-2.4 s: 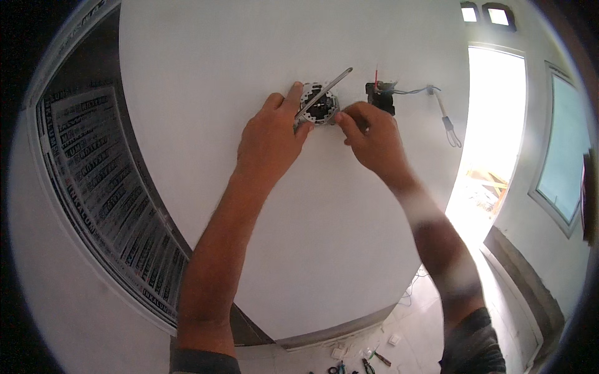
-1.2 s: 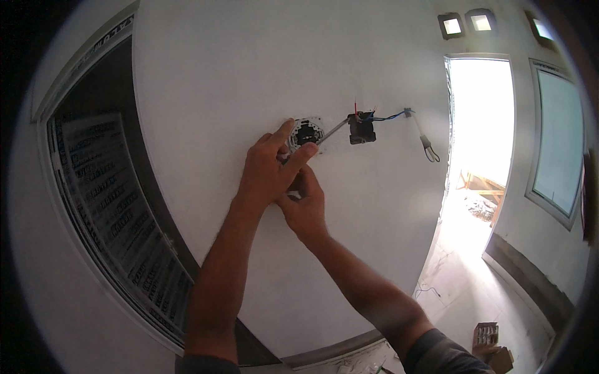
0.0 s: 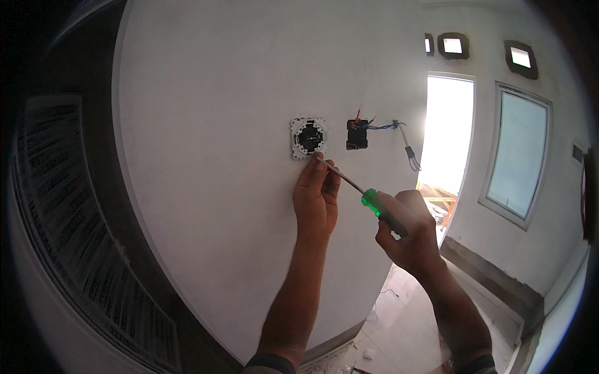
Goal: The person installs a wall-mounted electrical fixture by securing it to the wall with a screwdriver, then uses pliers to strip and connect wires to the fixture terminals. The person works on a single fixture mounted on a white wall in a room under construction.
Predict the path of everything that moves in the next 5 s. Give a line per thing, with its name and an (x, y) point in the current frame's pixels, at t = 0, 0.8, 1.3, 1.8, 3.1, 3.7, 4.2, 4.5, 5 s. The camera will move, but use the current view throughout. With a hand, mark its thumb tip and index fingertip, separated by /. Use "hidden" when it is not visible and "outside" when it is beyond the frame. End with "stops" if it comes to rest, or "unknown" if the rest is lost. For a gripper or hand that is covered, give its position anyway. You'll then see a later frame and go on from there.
green-handled screwdriver: (367, 196) (369, 191) (367, 190) (365, 187) (360, 180) (367, 172) (366, 176) (360, 173) (366, 174)
left hand: (319, 167)/(320, 156) (318, 165)/(319, 155) (319, 164)/(319, 155) (317, 164)/(317, 154) (317, 159)/(334, 147) (314, 157)/(329, 146) stops
right hand: (385, 224)/(380, 193) (392, 220)/(378, 194) (390, 218)/(377, 192) (387, 214)/(374, 187) (382, 204)/(382, 178) (392, 195)/(393, 170) (388, 204)/(388, 178) (384, 201)/(379, 178) (386, 203)/(384, 175)

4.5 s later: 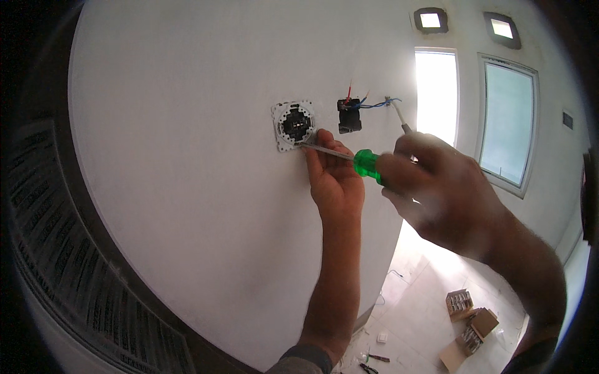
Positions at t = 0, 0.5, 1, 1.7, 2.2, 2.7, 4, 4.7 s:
green-handled screwdriver: (363, 162) (369, 161) (367, 166) (366, 165) (368, 168) (368, 166) (379, 170) (381, 170)
left hand: (307, 147)/(321, 136) (307, 147)/(317, 137) (309, 146)/(319, 136) (317, 175)/(314, 162) (274, 147)/(266, 125) (274, 150)/(264, 118) (305, 214)/(293, 190) (345, 160)/(337, 130)

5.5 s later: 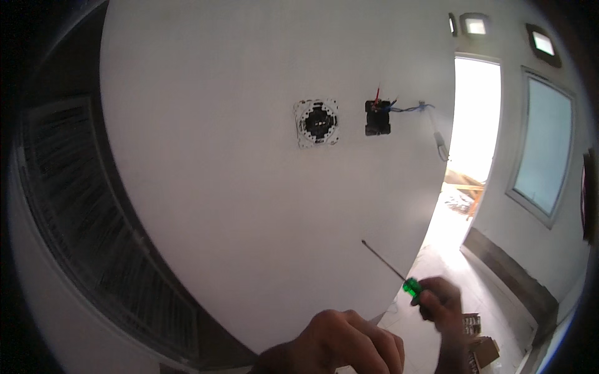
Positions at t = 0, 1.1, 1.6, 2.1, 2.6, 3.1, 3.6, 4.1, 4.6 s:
green-handled screwdriver: (410, 285) (405, 348) (400, 359) (389, 360) (387, 360) (380, 359) (389, 355) (441, 172) (405, 129)
left hand: outside (300, 188)/(296, 179) (294, 112)/(295, 104) (295, 108)/(298, 99) (292, 109)/(296, 102) (299, 107)/(298, 104) (299, 108)/(300, 101) (301, 109)/(301, 100) (304, 110)/(304, 100)
right hand: (423, 293)/(420, 287) (409, 349)/(406, 351) (401, 359)/(400, 362) (394, 364)/(395, 365) (392, 363)/(392, 365) (385, 362)/(386, 364) (390, 354)/(392, 355) (455, 206)/(467, 182) (421, 159)/(428, 134)

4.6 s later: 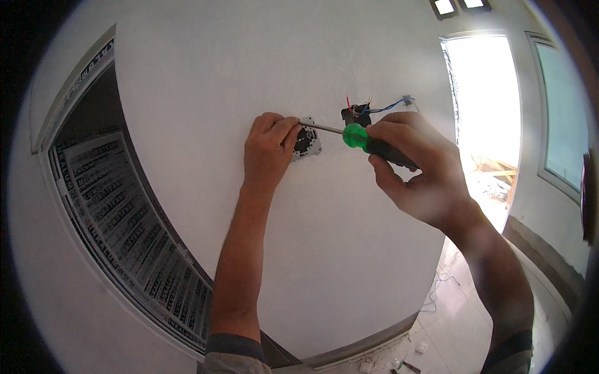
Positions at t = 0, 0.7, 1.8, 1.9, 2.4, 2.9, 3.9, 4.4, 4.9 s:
green-handled screwdriver: (353, 136) (339, 137) (344, 135) (345, 135) (343, 133) (334, 142) (315, 125) (314, 130) (315, 118)
right hand: (378, 159)/(373, 136) (363, 161)/(357, 145) (373, 159)/(362, 140) (372, 160)/(362, 142) (365, 154)/(363, 138) (354, 168)/(348, 156) (339, 141)/(333, 121) (328, 137)/(322, 115) (337, 133)/(332, 109)

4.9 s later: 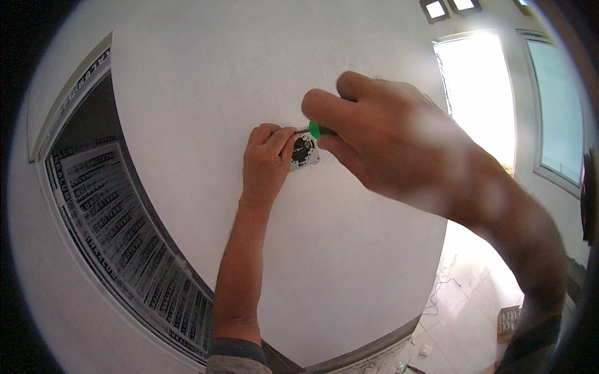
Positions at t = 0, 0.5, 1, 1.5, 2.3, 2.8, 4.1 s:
green-handled screwdriver: (314, 129) (324, 130) (330, 133) (337, 129) (350, 125) (348, 127) (344, 117)
left hand: (293, 138)/(291, 131) (280, 159)/(272, 149) (283, 160)/(279, 150) (285, 160)/(282, 149) (287, 160)/(284, 148) stops
right hand: (336, 143)/(331, 119) (352, 143)/(342, 124) (363, 152)/(349, 127) (373, 144)/(356, 121) (375, 135)/(382, 122) (376, 142)/(367, 113) (364, 118)/(370, 89)

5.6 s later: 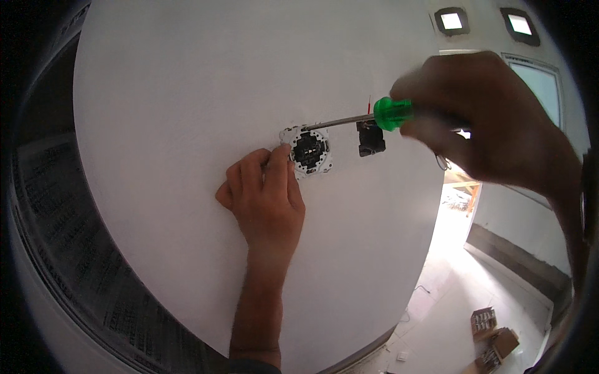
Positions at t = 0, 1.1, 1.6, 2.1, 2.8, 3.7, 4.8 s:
green-handled screwdriver: (386, 114) (396, 116) (397, 123) (392, 113) (444, 283) (412, 361) hidden
left hand: (290, 166)/(283, 147) (296, 164)/(289, 150) (297, 177)/(292, 167) (407, 271)/(408, 264) (361, 295)/(360, 291) outside outside
right hand: (427, 130)/(413, 106) (422, 132)/(423, 105) (444, 152)/(404, 115) (424, 139)/(411, 112) (448, 296)/(450, 287) (409, 364)/(410, 367) outside

